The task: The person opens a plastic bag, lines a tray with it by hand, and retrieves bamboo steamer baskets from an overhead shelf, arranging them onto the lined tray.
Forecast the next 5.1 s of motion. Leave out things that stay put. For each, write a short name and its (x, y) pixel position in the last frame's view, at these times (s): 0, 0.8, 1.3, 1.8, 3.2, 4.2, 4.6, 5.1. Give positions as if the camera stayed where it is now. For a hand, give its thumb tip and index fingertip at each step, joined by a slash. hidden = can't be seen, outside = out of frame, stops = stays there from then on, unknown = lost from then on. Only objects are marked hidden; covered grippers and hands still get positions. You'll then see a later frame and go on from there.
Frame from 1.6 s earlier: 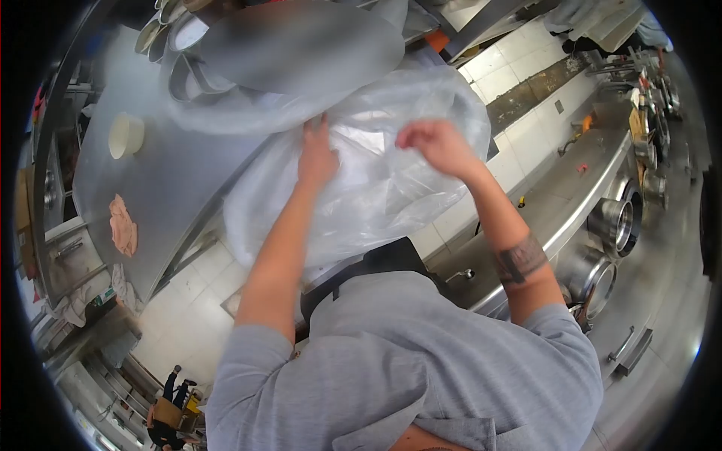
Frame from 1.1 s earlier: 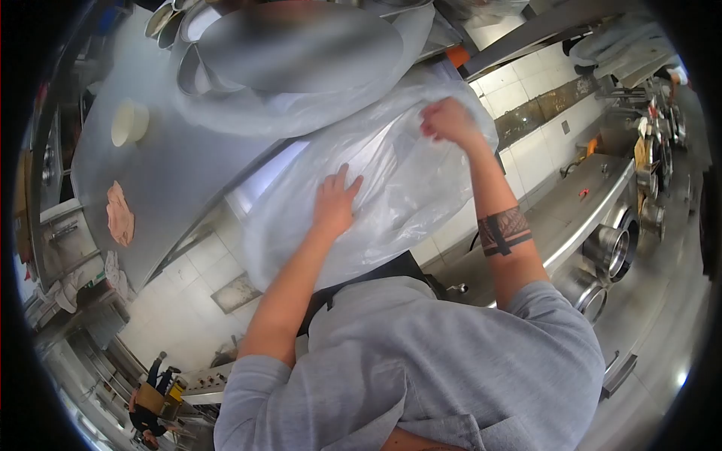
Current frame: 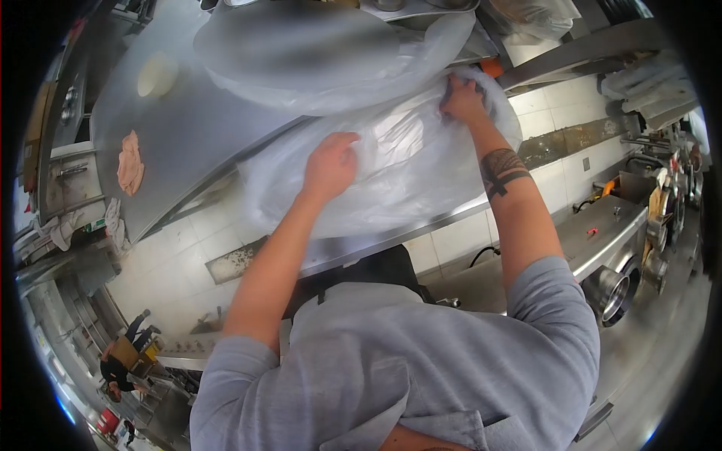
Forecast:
small bamboo steamer stack: hidden hidden hidden hidden hidden hidden (491, 149) (518, 96)
left hand: (350, 160)/(355, 138) (305, 165)/(300, 150) (306, 216)/(309, 186) (312, 217)/(302, 174) unknown
right hand: (441, 108)/(453, 74) (406, 211)/(394, 202) (461, 166)/(472, 140) (459, 166)/(467, 149) (432, 257)/(448, 240) unknown

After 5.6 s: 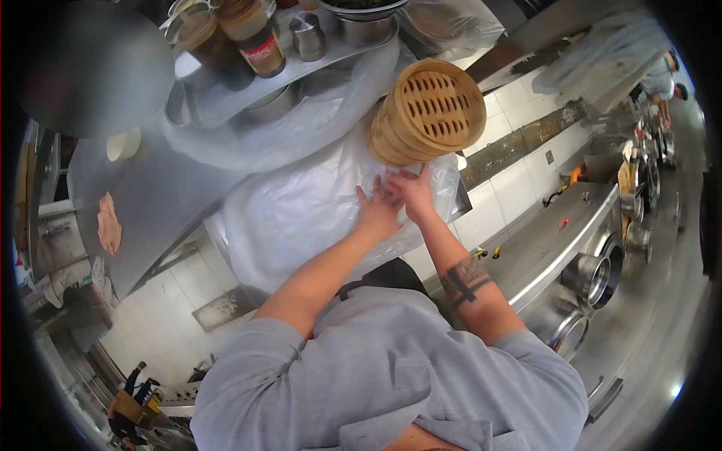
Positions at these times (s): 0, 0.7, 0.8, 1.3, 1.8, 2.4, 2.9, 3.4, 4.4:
translucent plastic bag: (333, 214) (335, 216) (338, 217) (345, 213) (327, 228) (339, 224) (330, 210) stops
left hand: (400, 225)/(403, 195) (390, 170)/(385, 154) (388, 163)/(379, 145) (374, 166)/(361, 127) (405, 172)/(379, 148) (415, 165)/(373, 142) unknown
right hand: (393, 175)/(411, 158) (401, 169)/(435, 146) (402, 174)/(437, 148) (409, 167)/(436, 160) (411, 176)/(431, 156) (408, 189)/(433, 155) (379, 221)/(388, 190) (378, 285)/(390, 254) unknown

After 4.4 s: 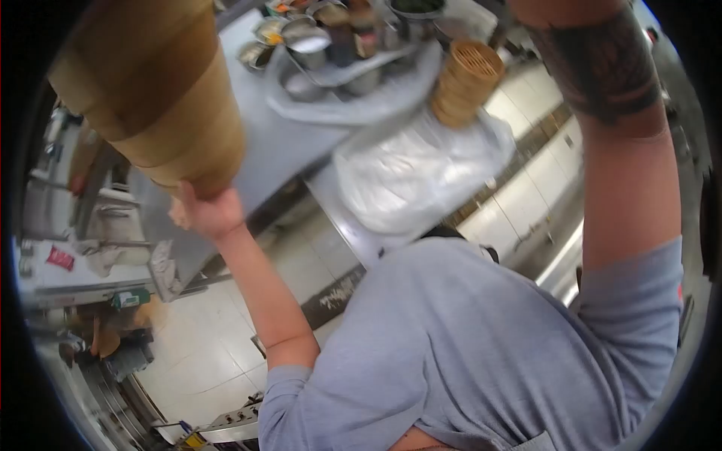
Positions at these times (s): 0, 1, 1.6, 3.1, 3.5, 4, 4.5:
bamboo steamer stack with a brown band: hidden (520, 115) (510, 99) (510, 109) stops

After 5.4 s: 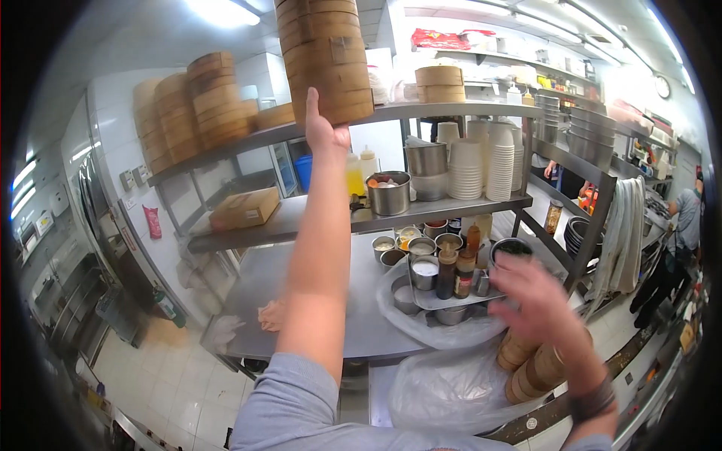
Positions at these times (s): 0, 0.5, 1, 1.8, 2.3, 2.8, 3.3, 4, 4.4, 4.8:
translucent plastic bag: (457, 392) (457, 392) (457, 392) (456, 398) (439, 395) stops
large dark bamboo steamer stack: (325, 59) (364, 244) (503, 330) (496, 316) (501, 330) stops
two-tone bamboo steamer stack: (218, 99) (218, 99) (218, 99) (218, 99) (218, 99) (218, 99) (218, 99) (218, 99) (224, 124) (209, 119)
left hand: (312, 89)/(317, 93) (309, 297)/(319, 277) (437, 354)/(454, 353) (443, 360)/(446, 359) (437, 415)/(428, 381) unknown
right hand: (498, 309)/(498, 277) (436, 244)/(423, 189) (512, 357)/(518, 323) (497, 340)/(503, 318) (462, 370)/(464, 373) (466, 369)/(478, 370) (465, 374)/(477, 369) (457, 411)/(457, 414) (448, 437)/(449, 439) (433, 425)/(443, 421)

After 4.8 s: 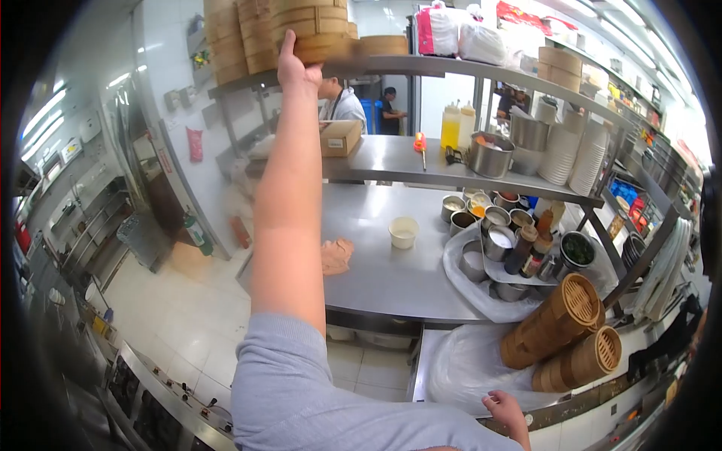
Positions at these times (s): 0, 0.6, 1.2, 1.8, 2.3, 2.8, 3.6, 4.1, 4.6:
two-tone bamboo steamer stack: (312, 28) (365, 187) (516, 378) (547, 379) stops
tan bamboo steamer stack: (258, 36) (258, 36) (258, 36) (258, 36) (258, 36) (266, 52) (295, 147) (501, 329) (514, 346)
left hand: (288, 30)/(291, 30) (327, 251)/(335, 235) (480, 355)/(484, 356) (506, 370)/(505, 365) (368, 242)/(368, 242) (242, 68)/(259, 73) (247, 140)/(261, 122) (446, 319)/(466, 324) (474, 337)/(476, 328)
right hand: (485, 400)/(490, 397) (459, 247)/(480, 161) (530, 411)/(541, 392) (551, 399)/(557, 382) (555, 374)/(559, 369) (430, 420)/(444, 408) (445, 290)/(477, 256) (503, 363)/(523, 349) (514, 365)/(519, 353)

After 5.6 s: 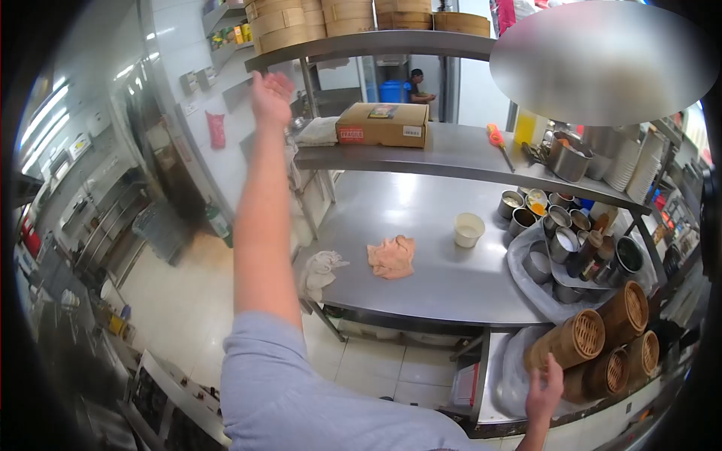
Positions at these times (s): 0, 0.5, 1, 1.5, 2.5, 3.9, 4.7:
translucent plastic bag: (528, 370) (528, 370) (528, 370) (528, 370) (528, 370) (525, 384) (539, 382)
pale bamboo steamer stack: (287, 25) (275, 13) (262, 43) (322, 203) (581, 424) (582, 377) (592, 377)
left hand: (258, 75)/(276, 76) (245, 49)/(263, 46) (240, 43)/(250, 37) (279, 197)/(289, 185) (557, 379)/(567, 375) (521, 423)/(521, 421) (540, 397)/(543, 391)
right hand: (539, 375)/(553, 358) (478, 414)/(498, 399) (472, 395)/(493, 374) (427, 266)/(474, 177) (577, 450)/(600, 440) (579, 374)/(599, 357) (574, 396)/(603, 390)

